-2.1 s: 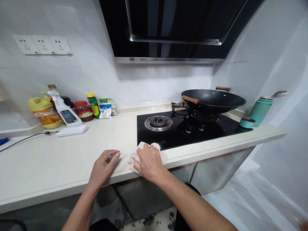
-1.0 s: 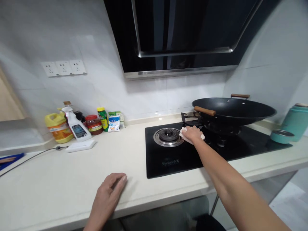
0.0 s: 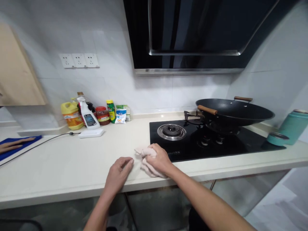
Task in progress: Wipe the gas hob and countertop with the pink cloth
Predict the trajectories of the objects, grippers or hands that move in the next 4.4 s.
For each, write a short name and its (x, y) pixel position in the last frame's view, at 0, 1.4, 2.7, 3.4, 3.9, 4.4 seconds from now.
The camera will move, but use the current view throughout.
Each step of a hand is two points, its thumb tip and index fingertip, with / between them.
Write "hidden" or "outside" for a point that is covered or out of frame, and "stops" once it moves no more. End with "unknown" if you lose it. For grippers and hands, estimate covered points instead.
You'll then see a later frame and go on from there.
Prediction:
pink cloth: (148, 161) (165, 149) (154, 129) (183, 121) (174, 120) (154, 123)
left hand: (133, 162)/(133, 162) (176, 159)/(169, 142) (157, 130)/(152, 127) (184, 124)/(183, 117) (177, 123)/(173, 118) (157, 124)/(152, 120)
right hand: (148, 157)/(146, 152) (174, 141)/(170, 143) (156, 142)/(157, 144) (170, 128)/(167, 126) (171, 127)/(167, 125) (168, 129)/(166, 131)

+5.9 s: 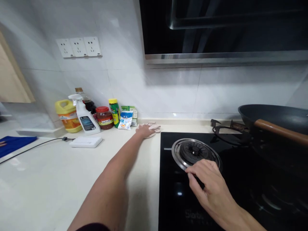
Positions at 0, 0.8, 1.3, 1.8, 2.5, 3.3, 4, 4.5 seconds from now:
pink cloth: (151, 130) (129, 145) (122, 139) (135, 140) (155, 140) outside (37, 221) (55, 211)
left hand: (157, 131)/(153, 125) (134, 148)/(127, 141) (128, 138)/(120, 133) unknown
right hand: (191, 175)/(186, 176) (190, 177)/(187, 178) (188, 180)/(185, 181) (187, 180)/(184, 180) (186, 183)/(182, 184) (188, 180)/(185, 179) outside outside

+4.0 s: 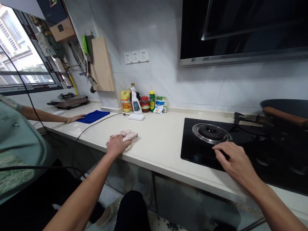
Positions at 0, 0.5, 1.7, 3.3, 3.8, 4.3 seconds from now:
pink cloth: (127, 139) (132, 137) (151, 140) hidden (150, 143) (134, 144)
left hand: (131, 140)/(125, 137) (138, 141)/(132, 135) (155, 143)/(151, 136) unknown
right hand: (217, 151)/(214, 150) (236, 169)/(234, 166) (242, 170)/(234, 166) (245, 171)/(239, 167) (245, 171)/(239, 167) (238, 171)/(231, 169)

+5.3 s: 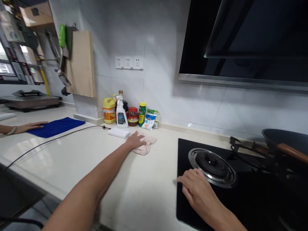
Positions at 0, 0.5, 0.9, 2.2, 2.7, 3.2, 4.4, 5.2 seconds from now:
pink cloth: (144, 142) (158, 142) (164, 144) (166, 161) (165, 182) (161, 228) (101, 165) outside
left hand: (146, 143)/(144, 137) (161, 141)/(158, 135) (168, 143)/(165, 137) (171, 163)/(167, 153) (170, 185)/(167, 169) (162, 230)/(166, 204) (107, 161)/(99, 155) outside/(155, 218)
right hand: (186, 184)/(181, 190) (187, 184)/(178, 184) (181, 209)/(176, 181) unknown

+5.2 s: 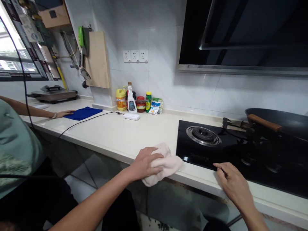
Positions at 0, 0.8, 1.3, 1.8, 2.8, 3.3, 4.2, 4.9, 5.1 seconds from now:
pink cloth: (163, 164) (112, 147) (151, 163) (197, 179) (180, 174) (175, 191) (170, 164) (184, 165) (183, 164)
left hand: (160, 170)/(162, 157) (105, 154)/(107, 143) (139, 168)/(144, 153) (187, 182)/(190, 168) (164, 180)/(178, 168) (163, 182)/(168, 166) (165, 146)/(164, 143) (177, 163)/(182, 145) (181, 155)/(181, 144)
right hand: (219, 171)/(213, 167) (220, 171)/(214, 166) (217, 168)/(213, 165) (204, 181)/(203, 166) (189, 183)/(187, 169) (183, 191)/(183, 181) (169, 159)/(173, 145) (189, 149)/(187, 148) (187, 146)/(185, 144)

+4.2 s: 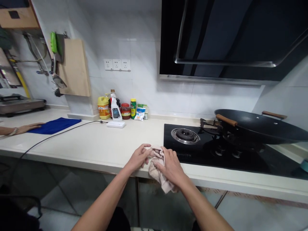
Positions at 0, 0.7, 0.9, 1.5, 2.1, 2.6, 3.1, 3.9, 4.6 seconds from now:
pink cloth: (158, 167) (171, 166) (170, 165) (155, 143) (147, 162) (143, 158) (168, 158) (153, 150) (170, 160)
left hand: (153, 150)/(152, 148) (165, 164)/(168, 147) (167, 156)/(167, 146) (147, 137)/(147, 132) (135, 152)/(137, 143) (130, 142)/(128, 143) (148, 137)/(150, 140) (129, 150)/(129, 151) (131, 152)/(131, 152)
right hand: (157, 162)/(160, 148) (174, 149)/(172, 149) (172, 147)/(171, 145) (162, 130)/(159, 127) (153, 151)/(145, 144) (155, 144)/(154, 141) (171, 134)/(175, 133) (149, 145)/(149, 143) (164, 162)/(162, 155)

